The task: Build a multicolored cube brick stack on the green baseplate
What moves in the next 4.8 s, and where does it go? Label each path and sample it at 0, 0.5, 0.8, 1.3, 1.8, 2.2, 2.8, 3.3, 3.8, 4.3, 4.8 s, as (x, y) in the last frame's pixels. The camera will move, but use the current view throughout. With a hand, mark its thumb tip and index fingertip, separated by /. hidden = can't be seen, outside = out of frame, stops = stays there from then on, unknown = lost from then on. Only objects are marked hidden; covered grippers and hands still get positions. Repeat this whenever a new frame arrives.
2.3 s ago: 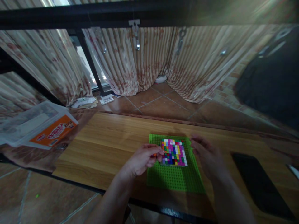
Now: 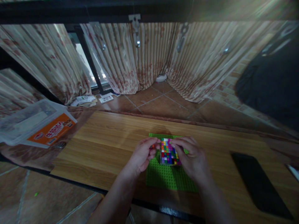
handful of small colored bricks: (153, 147) (152, 147) (152, 146) (151, 146) (147, 142) (152, 139) (150, 140) (147, 144) (145, 144) (144, 143) (146, 144)
small orange brick: hidden hidden hidden hidden (144, 149) (147, 151) (147, 150) (159, 140) (161, 143) (149, 137) (152, 139)
left hand: (158, 140)/(160, 143) (158, 139)/(160, 143) (157, 138)/(159, 142) (155, 137)/(158, 141) (141, 129)/(152, 130) (142, 128)/(159, 129) (141, 129)/(156, 130) (150, 130)/(156, 135) (161, 140)/(159, 148) (149, 133)/(150, 140) (152, 135)/(154, 141)
right hand: (173, 145)/(169, 144) (173, 143)/(168, 142) (174, 140)/(173, 136) (170, 139)/(168, 140) (174, 138)/(171, 137) (152, 152)/(147, 145) (150, 152)/(144, 148) (162, 143)/(159, 141) (162, 145)/(162, 141) (173, 141)/(169, 139) (168, 144)/(166, 141)

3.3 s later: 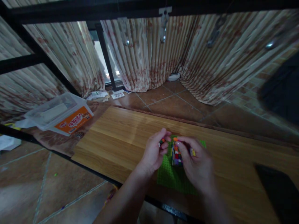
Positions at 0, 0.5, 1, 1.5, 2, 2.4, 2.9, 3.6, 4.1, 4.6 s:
handful of small colored bricks: (162, 142) (160, 142) (158, 141) (161, 142) (162, 144) (164, 144) (167, 144) (169, 145) (169, 144) hidden
small orange brick: (175, 139) (177, 143) (164, 135) (167, 138) (169, 138) (173, 140) (177, 143) hidden hidden hidden
left hand: (166, 129)/(171, 135) (179, 140)/(175, 148) (164, 132)/(165, 138) (168, 134)/(168, 140) (169, 135)/(170, 141) (176, 141)/(175, 142) (180, 145)/(179, 145) (181, 145)/(179, 150) (184, 145)/(182, 147) (179, 141)/(181, 146)
right hand: (178, 143)/(175, 141) (178, 145)/(177, 141) (189, 142)/(185, 140) (183, 145)/(181, 142) (182, 143)/(181, 142) (182, 143)/(181, 143) (183, 144)/(181, 143) (184, 145)/(180, 143) (182, 146)/(177, 142) (182, 145)/(177, 142)

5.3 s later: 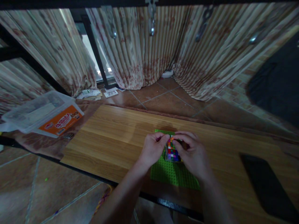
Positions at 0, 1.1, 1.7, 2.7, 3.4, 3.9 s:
left hand: (170, 136)/(172, 143) (171, 137)/(172, 143) (169, 134)/(171, 140) (152, 123)/(164, 127) (150, 122)/(167, 126) (150, 122)/(167, 125)
right hand: (175, 140)/(172, 139) (177, 140)/(170, 139) (177, 141)/(170, 139) (175, 140)/(171, 138) (164, 144)/(162, 140) (162, 144)/(159, 142)

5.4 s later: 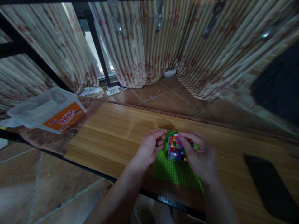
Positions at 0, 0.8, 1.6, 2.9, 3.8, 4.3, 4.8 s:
handful of small colored bricks: (157, 144) hidden hidden (163, 137) (161, 144) hidden hidden
small orange brick: hidden hidden hidden (168, 135) (175, 137) (171, 140) (172, 141)
left hand: (166, 132)/(167, 133) (174, 137)/(171, 140) (174, 137)/(170, 140) (158, 123)/(173, 126) (168, 133)/(168, 135) (173, 140)/(171, 138) (173, 140)/(172, 139)
right hand: (181, 138)/(177, 136) (175, 139)/(171, 137) (176, 136)/(175, 135) (168, 138)/(168, 133) (178, 137)/(175, 136) (175, 139)/(171, 139) (175, 138)/(173, 140)

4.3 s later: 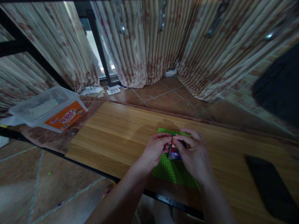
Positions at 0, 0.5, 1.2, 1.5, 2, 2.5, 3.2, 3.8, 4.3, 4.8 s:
left hand: (174, 140)/(172, 138) (175, 140)/(173, 139) (175, 140)/(173, 139) (175, 140)/(173, 139) (175, 140)/(173, 140) (172, 140)/(172, 141) (173, 139)/(173, 140) (174, 139)/(172, 141) (174, 139)/(172, 140) (171, 134)/(171, 140)
right hand: (176, 139)/(173, 139) (177, 138)/(175, 139) (176, 139)/(173, 141) (176, 140)/(173, 141) (176, 140)/(174, 141) (173, 139)/(172, 139) (174, 139)/(172, 139) (182, 143)/(173, 140) stops

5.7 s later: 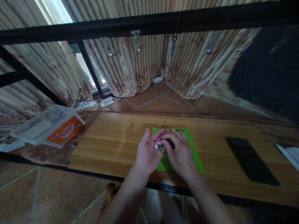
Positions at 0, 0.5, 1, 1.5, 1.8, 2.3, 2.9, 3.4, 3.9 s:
handful of small colored bricks: (158, 144) (150, 143) (151, 143) (150, 144) (151, 144) (152, 144) (152, 140) stops
small magenta brick: (161, 140) (179, 133) (166, 133) (169, 134) hidden hidden hidden hidden hidden
small dark green brick: (161, 147) (152, 146) (153, 147) (153, 147) (153, 147) (154, 146) (155, 142) (167, 135) (173, 133)
left hand: (149, 129)/(164, 131) (147, 132)/(153, 133) (151, 133)/(155, 133) (151, 133)/(155, 133) (151, 133)/(155, 133) (150, 131)/(156, 133) (142, 127)/(156, 127) (143, 127)/(154, 128) (146, 129)/(155, 130)
right hand: (163, 140)/(161, 140) (180, 134)/(176, 133) (168, 133)/(165, 133) (170, 132)/(167, 132) (170, 131)/(169, 131) (169, 131)/(169, 130) (156, 143)/(154, 142) (170, 134)/(166, 134) (175, 133)/(171, 132)

